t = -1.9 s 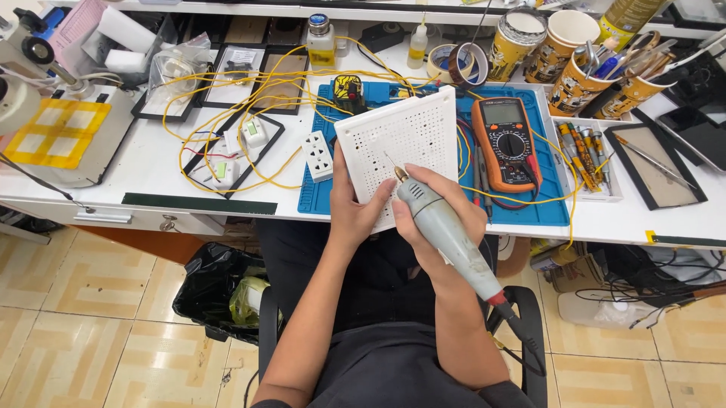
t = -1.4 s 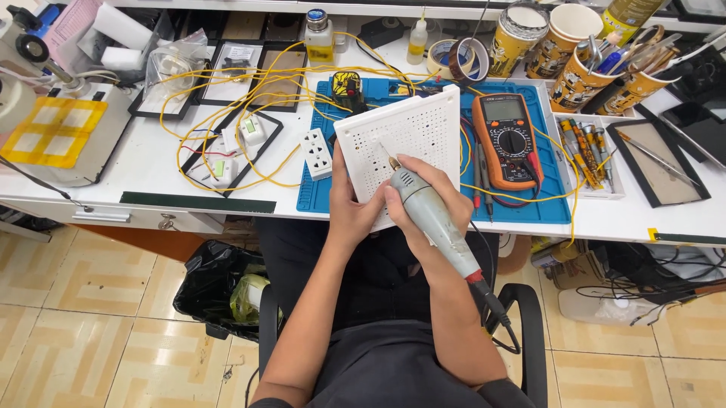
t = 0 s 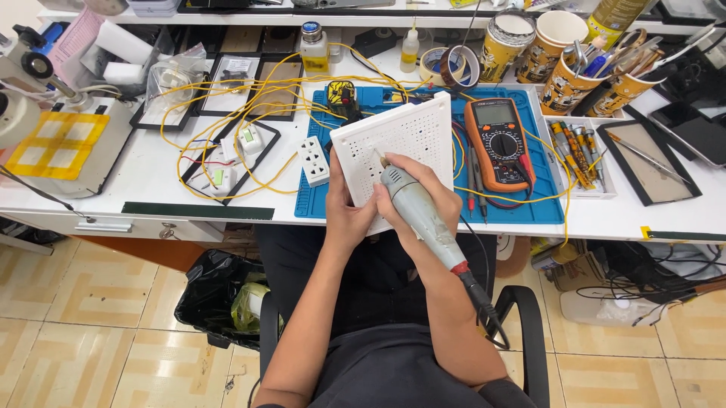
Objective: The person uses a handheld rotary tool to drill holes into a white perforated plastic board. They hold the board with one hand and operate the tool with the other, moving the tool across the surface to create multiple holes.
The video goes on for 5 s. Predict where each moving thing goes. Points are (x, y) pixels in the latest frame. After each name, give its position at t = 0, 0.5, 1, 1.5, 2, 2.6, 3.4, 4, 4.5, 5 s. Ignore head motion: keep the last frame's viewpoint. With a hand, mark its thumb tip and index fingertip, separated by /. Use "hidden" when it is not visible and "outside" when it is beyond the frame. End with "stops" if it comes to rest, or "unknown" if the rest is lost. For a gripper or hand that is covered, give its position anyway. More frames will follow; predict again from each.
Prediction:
gray handheld rotary tool: (421, 215) (415, 217) (438, 240) (428, 222) (427, 222) (426, 220) (423, 221) (438, 225) (434, 224) (431, 225)
right hand: (379, 179)/(390, 155) (375, 184)/(387, 159) (380, 200)/(398, 174) (385, 185)/(396, 162) (382, 185)/(395, 161) (380, 183)/(395, 160) (380, 186)/(393, 159) (394, 187)/(404, 163) (387, 187)/(402, 161) (386, 187)/(400, 163)

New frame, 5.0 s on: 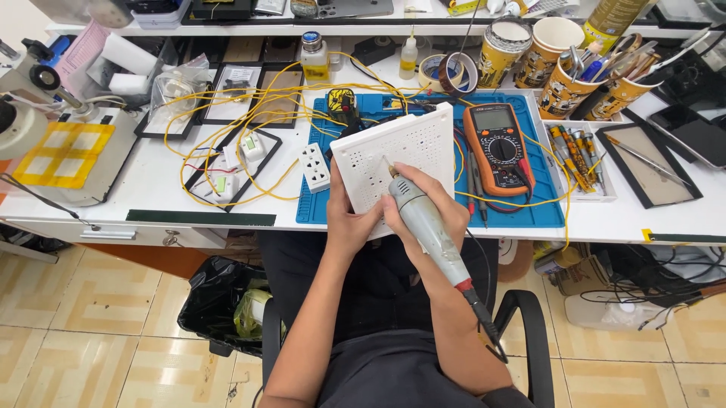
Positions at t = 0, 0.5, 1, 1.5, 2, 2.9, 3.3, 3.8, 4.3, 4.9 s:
gray handheld rotary tool: (429, 229) (420, 227) (446, 265) (443, 234) (440, 233) (436, 232) (453, 244) (443, 233) (442, 228) (445, 227)
right hand: (385, 192)/(398, 168) (381, 191)/(394, 165) (401, 219)/(418, 196) (401, 192)/(415, 169) (397, 191)/(412, 170) (393, 191)/(407, 168) (406, 198)/(423, 175) (400, 191)/(415, 169) (400, 188)/(415, 166) (405, 187)/(418, 162)

